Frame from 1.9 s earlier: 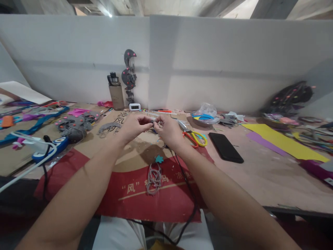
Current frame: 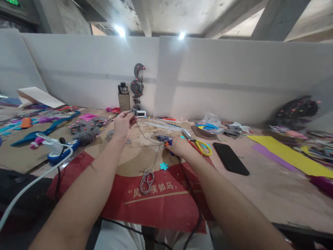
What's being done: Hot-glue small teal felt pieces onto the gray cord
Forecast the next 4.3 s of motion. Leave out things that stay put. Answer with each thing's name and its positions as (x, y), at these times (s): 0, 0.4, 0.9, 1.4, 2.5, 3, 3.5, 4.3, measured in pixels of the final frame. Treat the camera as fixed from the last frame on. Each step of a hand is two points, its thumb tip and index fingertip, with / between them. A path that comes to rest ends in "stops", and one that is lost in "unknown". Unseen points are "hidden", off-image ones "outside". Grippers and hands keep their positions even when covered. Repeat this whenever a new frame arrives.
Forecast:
blue hot glue gun: (166, 140) (174, 121) (165, 120) (163, 121) (162, 121) (162, 122) (167, 135) (168, 138)
small teal felt piece wrapped in gray cord: (134, 112) (140, 115) (141, 117) (143, 118) (145, 117) (144, 116) (139, 114) (160, 124)
left hand: (134, 113)/(132, 113) (140, 116)/(138, 116) (143, 118)/(140, 119) (145, 118)/(142, 118) (146, 118)/(144, 119) (145, 118)/(143, 119) (139, 115)/(138, 115) (158, 124)/(158, 124)
right hand: (167, 146)/(171, 146) (171, 130)/(171, 127) (160, 131)/(160, 126) (160, 132)/(160, 127) (160, 132)/(159, 125) (159, 132)/(159, 126) (167, 140)/(171, 141) (163, 126)/(163, 127)

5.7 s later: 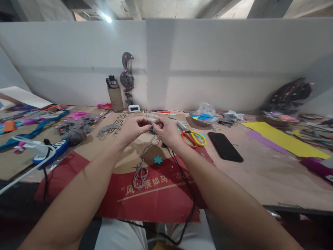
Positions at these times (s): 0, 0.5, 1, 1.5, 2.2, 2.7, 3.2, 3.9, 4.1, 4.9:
blue hot glue gun: (152, 131) (152, 131) (152, 131) (152, 131) (152, 131) hidden hidden (160, 132) (161, 130) (158, 116)
gray cord: (141, 172) (140, 173) (143, 171) (81, 147) (126, 183) (136, 172) (138, 167) (138, 167) (138, 168) (136, 173)
small teal felt piece wrapped in gray cord: (152, 123) (150, 125) (121, 114) (125, 114) (133, 114) (154, 123) (155, 125) (147, 118) (145, 117) (137, 117)
left hand: (152, 127)/(154, 124) (147, 126)/(148, 128) (121, 116)/(122, 116) unknown
right hand: (153, 124)/(155, 126) (152, 124)/(151, 128) (145, 106)/(142, 112) (91, 166)/(81, 180) (135, 141)/(136, 146) (157, 120)/(156, 126) (158, 120)/(158, 127) (161, 140)/(166, 137) (163, 135)/(164, 134) (156, 125)/(155, 119)

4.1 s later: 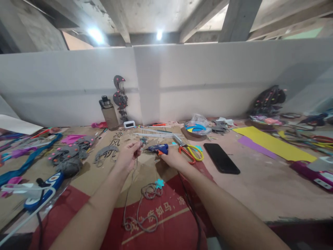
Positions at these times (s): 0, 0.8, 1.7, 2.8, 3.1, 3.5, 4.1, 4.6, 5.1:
blue hot glue gun: (160, 149) (156, 140) (155, 142) (155, 143) (157, 146) (160, 149) (165, 150) hidden hidden
small teal felt piece wrapped in gray cord: (144, 140) (136, 140) (137, 141) (136, 140) (135, 138) (139, 138) (141, 140) (144, 141) (146, 141)
left hand: (142, 143)/(141, 144) (135, 142)/(135, 143) (138, 142)/(137, 143) (138, 141)/(137, 143) (135, 140)/(134, 141) (140, 141)/(138, 141) (141, 143)/(140, 142) (145, 143)/(142, 142) (145, 144)/(144, 144)
right hand: (162, 154)/(164, 153) (155, 150)/(153, 143) (155, 151)/(153, 146) (155, 151)/(153, 145) unknown

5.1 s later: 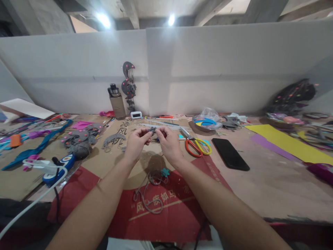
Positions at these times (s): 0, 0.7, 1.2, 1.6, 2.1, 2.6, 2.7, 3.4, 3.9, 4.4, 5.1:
gray cord: (148, 186) (147, 186) (147, 186) (147, 186) (147, 186) (148, 186) (148, 186) (149, 186) (156, 179) (127, 190) (145, 188)
small teal felt piece wrapped in gray cord: (153, 129) (153, 130) (153, 131) (155, 133) (151, 133) (154, 133) (153, 135) (149, 134) (117, 123) (115, 119) (133, 122)
left hand: (153, 132)/(151, 132) (152, 133)/(150, 133) (152, 133)/(151, 134) (154, 135)/(155, 134) (151, 134)/(150, 136) (154, 135)/(154, 136) (153, 136)/(154, 135) (149, 135)/(148, 136) (118, 121)/(116, 122) (115, 120)/(114, 121) (132, 123)/(131, 124)
right hand: (157, 129)/(156, 134) (155, 131)/(155, 135) (155, 132)/(156, 134) (157, 131)/(157, 135) (154, 133)/(153, 135) (156, 132)/(156, 136) (157, 133)/(156, 136) (154, 136)/(152, 136) (151, 133)/(149, 136) (138, 176)/(138, 183) (167, 146)/(170, 145)

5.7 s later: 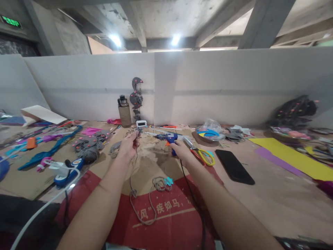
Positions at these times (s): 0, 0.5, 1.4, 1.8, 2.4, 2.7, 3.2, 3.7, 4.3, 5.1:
blue hot glue gun: (169, 138) (162, 136) (161, 136) (161, 136) (169, 134) (166, 145) (174, 148) stops
small teal felt piece wrapped in gray cord: (139, 131) (140, 133) (144, 134) (144, 134) (143, 131) (147, 132) (154, 141) (159, 139) stops
left hand: (138, 131)/(138, 133) (141, 133)/(140, 135) (145, 134)/(145, 137) (145, 134)/(144, 136) (143, 133)/(142, 135) (147, 135)/(145, 136) (154, 140)/(153, 140) (159, 141)/(158, 139) (160, 142)/(159, 141) (162, 143)/(161, 141)
right hand: (169, 145)/(169, 146) (161, 144)/(160, 142) (161, 145)/(160, 139) (161, 145)/(160, 138) (167, 141)/(166, 140) (168, 150)/(170, 151) (154, 143)/(161, 140) (162, 140)/(161, 143) (163, 140)/(161, 145) (162, 141)/(164, 143)

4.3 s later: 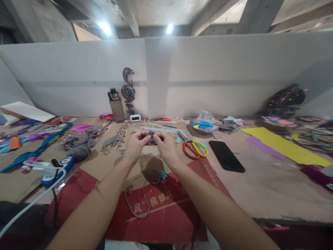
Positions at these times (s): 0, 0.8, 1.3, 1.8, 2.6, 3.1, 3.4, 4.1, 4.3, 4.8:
blue hot glue gun: (167, 142) (167, 142) (167, 142) (167, 142) (167, 142) (167, 142) (167, 142) (167, 142) (160, 144) (159, 127)
small teal felt piece wrapped in gray cord: (151, 134) (153, 134) (153, 137) (150, 137) (151, 135) (150, 134) (151, 134) (134, 124) stops
left hand: (152, 136)/(151, 135) (154, 138)/(153, 136) (155, 138)/(153, 141) (151, 138)/(149, 139) (151, 136)/(150, 137) (150, 135)/(149, 135) (150, 135)/(149, 136) (133, 126)/(134, 126) (134, 126)/(133, 127) (132, 127)/(131, 129)
right hand: (155, 135)/(154, 139) (155, 136)/(157, 138) (155, 138)/(155, 140) (152, 139)/(151, 140) (154, 138)/(155, 136) (154, 137)/(154, 141) (154, 138)/(154, 141) (159, 135)/(160, 138) (162, 149)/(166, 147) (157, 141)/(155, 132)

